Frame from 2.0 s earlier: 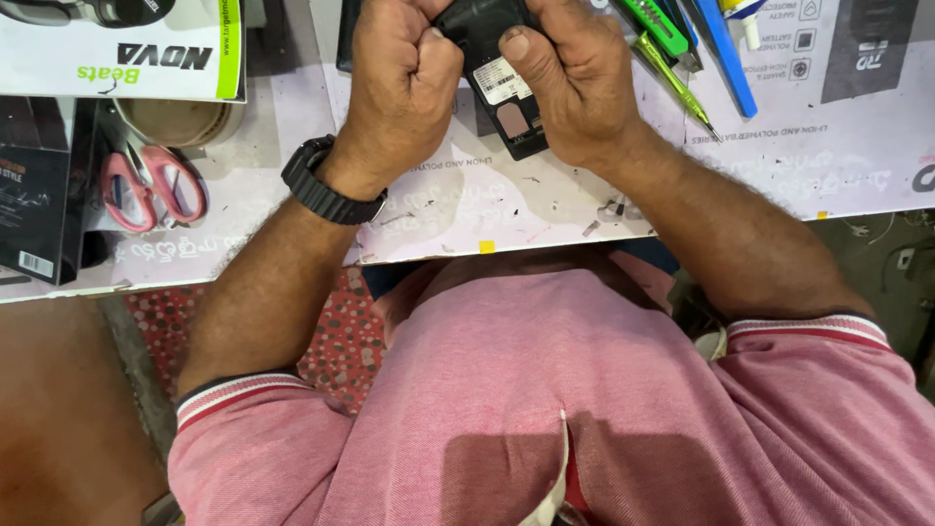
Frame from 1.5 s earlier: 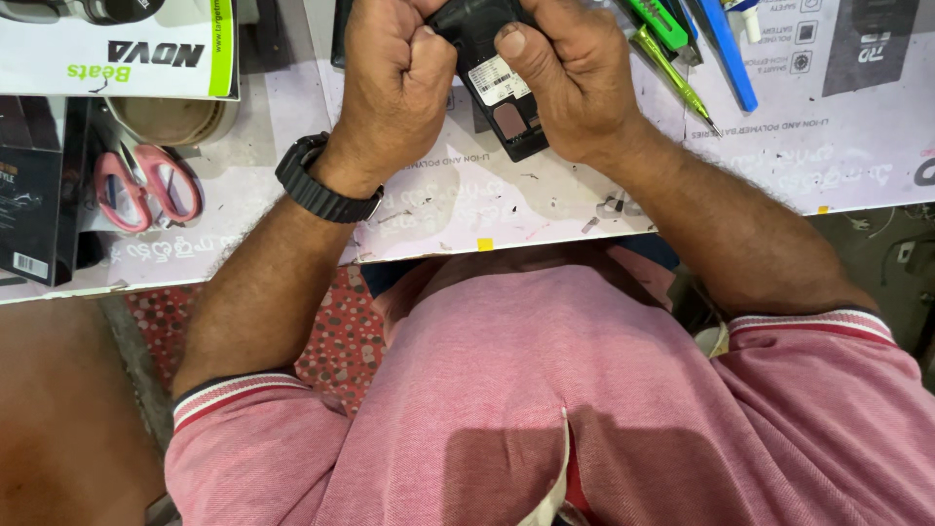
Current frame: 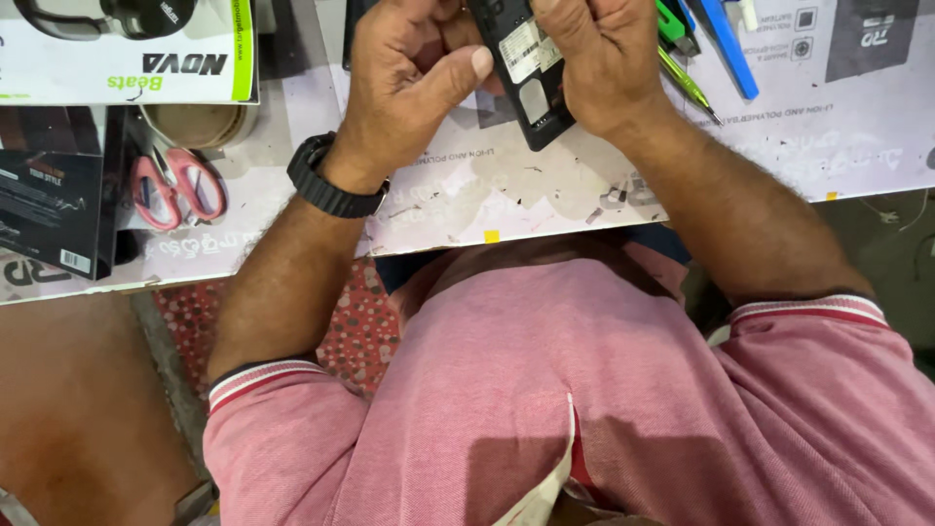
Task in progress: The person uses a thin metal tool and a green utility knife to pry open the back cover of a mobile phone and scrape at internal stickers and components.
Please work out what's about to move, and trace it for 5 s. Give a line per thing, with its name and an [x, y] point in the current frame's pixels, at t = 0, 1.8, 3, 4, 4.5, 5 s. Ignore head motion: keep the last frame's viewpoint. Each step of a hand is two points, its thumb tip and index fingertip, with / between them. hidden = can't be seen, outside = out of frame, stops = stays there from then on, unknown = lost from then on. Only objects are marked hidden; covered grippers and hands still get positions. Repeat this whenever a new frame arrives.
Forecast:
black mobile phone with white sticker: [523, 58] [470, 55] [491, 73] [510, 89] stops
thin flat metal blade: hidden [558, 47] [564, 95] [539, 36] [515, 28] [503, 39]
left hand: [481, 53]/[484, 16] [436, 90]/[435, 31] [470, 125]/[492, 56] [491, 122]/[509, 52] [489, 99]/[501, 43] [487, 100]/[504, 40]
right hand: outside/[532, 37] [587, 64]/[572, 28] [505, 89]/[504, 78] [532, 51]/[522, 22] [519, 36]/[513, 49] [531, 25]/[520, 39]

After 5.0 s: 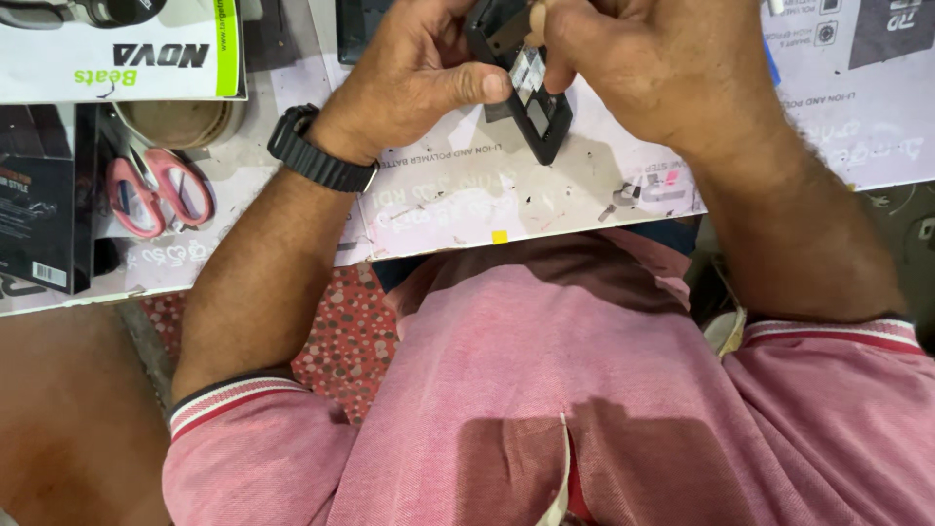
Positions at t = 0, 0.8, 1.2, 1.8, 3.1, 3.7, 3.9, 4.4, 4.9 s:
black mobile phone with white sticker: [523, 76] [497, 67] [499, 86] [505, 91] [501, 70] [493, 71] [479, 46] [482, 48] [503, 61]
thin flat metal blade: [526, 23] outside outside outside outside outside outside [638, 12] [598, 51]
left hand: [503, 91]/[522, 19] outside/[559, 16] outside/[564, 64] outside/[564, 94] outside/[561, 44] outside/[543, 37] outside/[521, 9] outside/[520, 22] [471, 6]/[506, 31]
right hand: [558, 8]/[545, 25] outside [618, 9]/outside [595, 1]/outside [619, 0]/outside outside [611, 10]/outside [563, 68]/[573, 43] [520, 78]/[529, 63]

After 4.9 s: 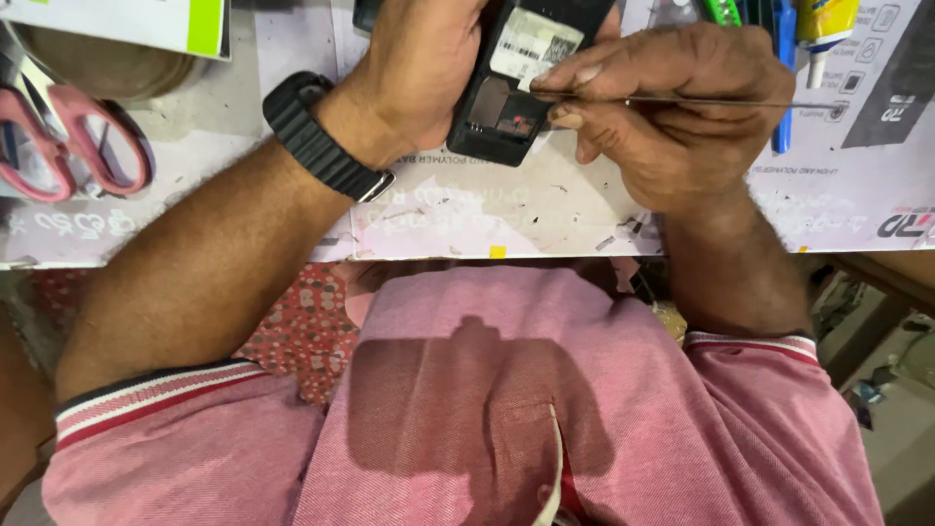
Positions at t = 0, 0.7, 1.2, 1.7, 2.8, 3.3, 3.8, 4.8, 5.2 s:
black mobile phone with white sticker: [529, 51] [523, 53] [574, 56] [569, 57] [562, 59] [571, 43] [584, 37] [603, 19] [591, 38]
thin flat metal blade: [679, 101] [648, 135] [639, 176] [625, 177] [769, 118] [820, 68] [793, 43] [767, 34] [770, 37]
left hand: outside/[540, 13] outside/[572, 32] outside/[589, 50] outside/[622, 69] outside/[621, 12] outside outside [643, 40]/outside [632, 6]/outside
right hand: [573, 100]/[591, 88] [535, 139]/[555, 124] [540, 162]/[565, 151] [552, 150]/[572, 151] [650, 115]/[701, 93] [694, 27]/[759, 18] [673, 6]/outside outside outside

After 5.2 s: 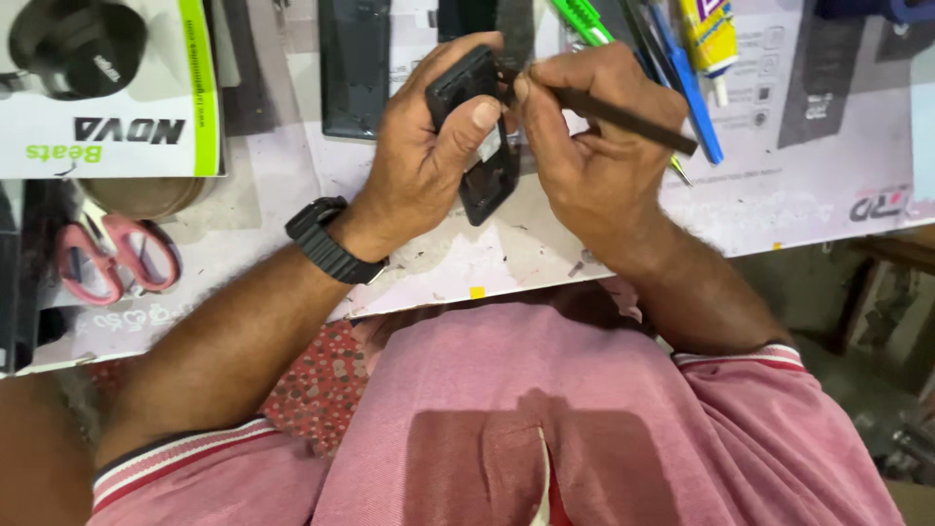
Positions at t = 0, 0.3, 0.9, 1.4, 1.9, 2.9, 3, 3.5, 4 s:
black mobile phone with white sticker: [476, 136] [472, 138] [474, 138] [483, 128] [479, 129] [457, 126] [459, 126] [465, 119] [454, 123]
thin flat metal blade: [602, 111] [606, 92] [614, 66] hidden hidden hidden hidden hidden hidden
green utility knife: [580, 19] [580, 19] [580, 19] [580, 19] [620, 57] [622, 135] [621, 135] [570, 162] [632, 92]
left hand: [491, 113]/[498, 48] [482, 96]/[492, 46] [484, 100]/[494, 63] [480, 71]/[505, 42] [481, 73]/[512, 53] [434, 54]/[499, 31] [434, 52]/[497, 29] [445, 57]/[491, 43] [424, 44]/[487, 45]
right hand: [526, 75]/[543, 68] [532, 82]/[540, 82] [532, 73]/[545, 68] [550, 121]/[571, 50] [647, 86]/[646, 46] [561, 98]/[605, 92] [558, 100]/[599, 91] [525, 107]/[544, 102] [576, 72]/[584, 60]

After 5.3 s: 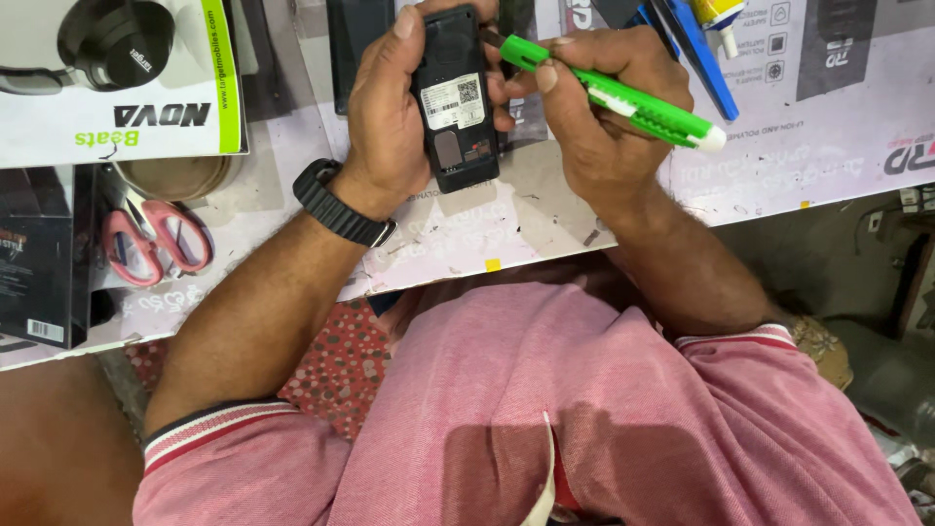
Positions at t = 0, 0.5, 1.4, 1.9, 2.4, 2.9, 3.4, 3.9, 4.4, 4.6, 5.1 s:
black mobile phone with white sticker: [453, 99] [465, 99] [459, 125] [467, 129] [463, 130] [465, 133] [462, 129] [460, 131] [463, 134] stops
green utility knife: [608, 92] [540, 146] [623, 76] [588, 154] [634, 104] [640, 25] [598, 140] [642, 73] [618, 24] [605, 21] [579, 27]
left hand: [394, 11]/[481, 14] [424, 32]/[485, 10] [416, 26]/[510, 42] [444, 44]/[523, 57] [447, 53]/[518, 57] [446, 61]/[516, 65] [442, 52]/[515, 59] [441, 51]/[513, 58] [445, 58]/[515, 73] stops
right hand: [554, 63]/[570, 54] [508, 94]/[526, 80] [543, 77]/[559, 52] [532, 130]/[545, 121] [555, 99]/[572, 70] [589, 52]/[596, 29] [545, 99]/[558, 88] [557, 74]/[570, 53] [585, 42]/[589, 31] [587, 31]/[589, 42] [589, 17]/[583, 33]

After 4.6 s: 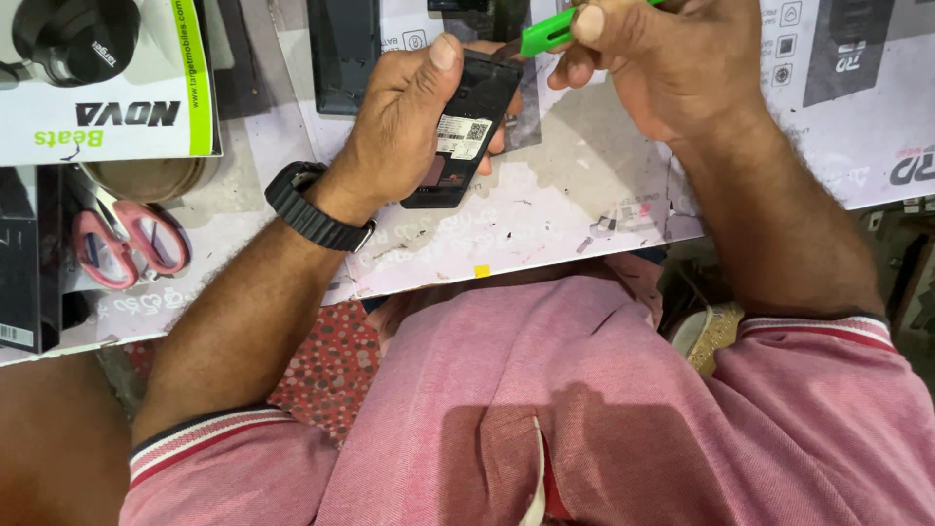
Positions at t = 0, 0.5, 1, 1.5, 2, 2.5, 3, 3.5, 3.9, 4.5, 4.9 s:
black mobile phone with white sticker: [462, 130] [465, 131] [460, 126] [449, 100] [456, 94] [465, 100] [476, 120] [484, 130] stops
green utility knife: [614, 10] [585, 16] [635, 14] [641, 84] [626, 90] [583, 115] [592, 151] [584, 167] [566, 178] [567, 179] [599, 152]
left hand: [443, 47]/[518, 63] [447, 49]/[519, 68] [424, 15]/[503, 57] outside/[480, 23] [394, 3]/[488, 43] [413, 29]/[481, 46] [462, 36]/[457, 60] [459, 46]/[445, 85] [458, 46]/[452, 75] [456, 50]/[454, 76] [456, 50]/[459, 67]
right hand: [594, 21]/[595, 32] [597, 5]/[590, 23] [597, 15]/[594, 2] [576, 54]/[591, 46] [556, 57]/[577, 47] [529, 67]/[548, 59] [533, 102]/[549, 80] [521, 106]/[541, 94] [512, 103]/[530, 98] [510, 104]/[525, 97] [519, 96]/[538, 91]

